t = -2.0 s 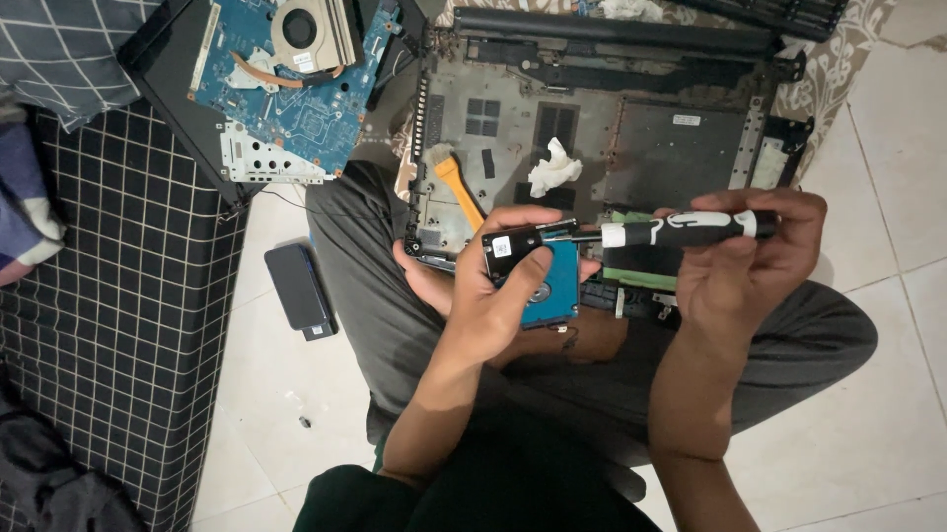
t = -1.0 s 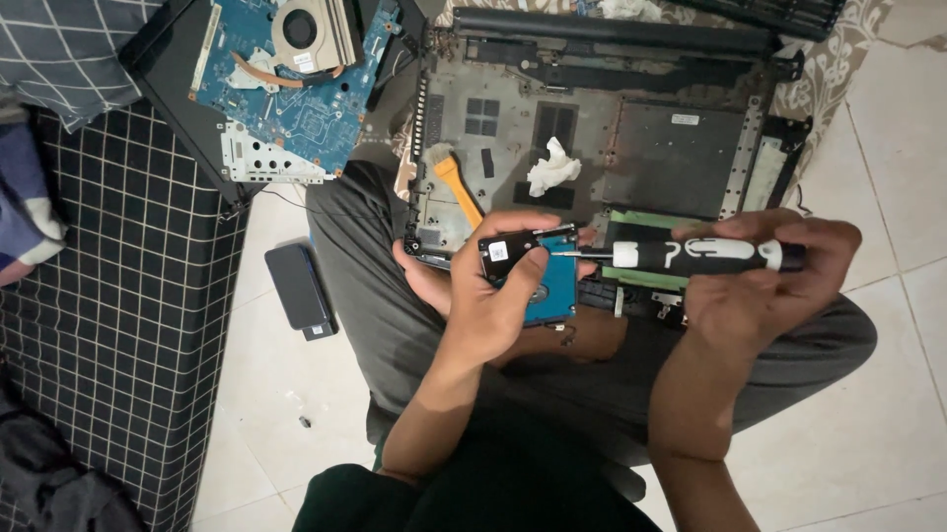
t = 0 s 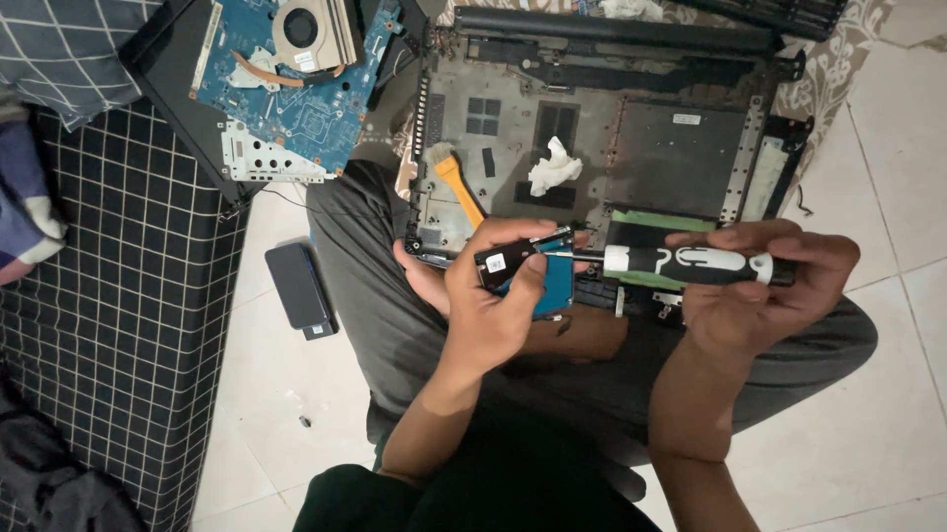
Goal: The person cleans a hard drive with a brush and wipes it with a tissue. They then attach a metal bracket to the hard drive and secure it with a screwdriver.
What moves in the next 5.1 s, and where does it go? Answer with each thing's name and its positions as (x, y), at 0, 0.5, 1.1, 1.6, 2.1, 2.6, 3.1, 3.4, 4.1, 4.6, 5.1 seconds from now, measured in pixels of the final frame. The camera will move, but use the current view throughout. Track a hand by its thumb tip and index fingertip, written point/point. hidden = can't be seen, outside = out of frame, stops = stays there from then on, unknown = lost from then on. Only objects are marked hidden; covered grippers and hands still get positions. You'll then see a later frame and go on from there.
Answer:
blue hard drive with black bracket: (530, 269) (522, 264) (504, 258) (497, 250) (505, 250) (516, 261) (517, 262) (513, 262) (507, 254) (493, 237) (492, 232)
black and white screwdriver: (676, 265) (666, 272) (636, 295) (613, 284) (607, 305) (624, 324) (623, 323) (619, 321) (604, 312) (585, 287) (580, 280)
left hand: (542, 253)/(551, 233) (540, 253)/(548, 230) (523, 254)/(525, 237) (517, 245)/(526, 223) (523, 242)/(532, 219) (534, 251)/(541, 230) (533, 254)/(541, 232) (534, 254)/(543, 234) (522, 249)/(531, 227) (509, 238)/(515, 210) (501, 236)/(512, 201)
right hand: (755, 291)/(782, 249) (739, 308)/(778, 269) (662, 345)/(721, 301) (655, 297)/(643, 279) (594, 329)/(616, 293) (616, 324)/(625, 306) (615, 321)/(624, 300) (607, 324)/(620, 303) (601, 310)/(603, 302) (564, 295)/(583, 267) (562, 290)/(586, 267)

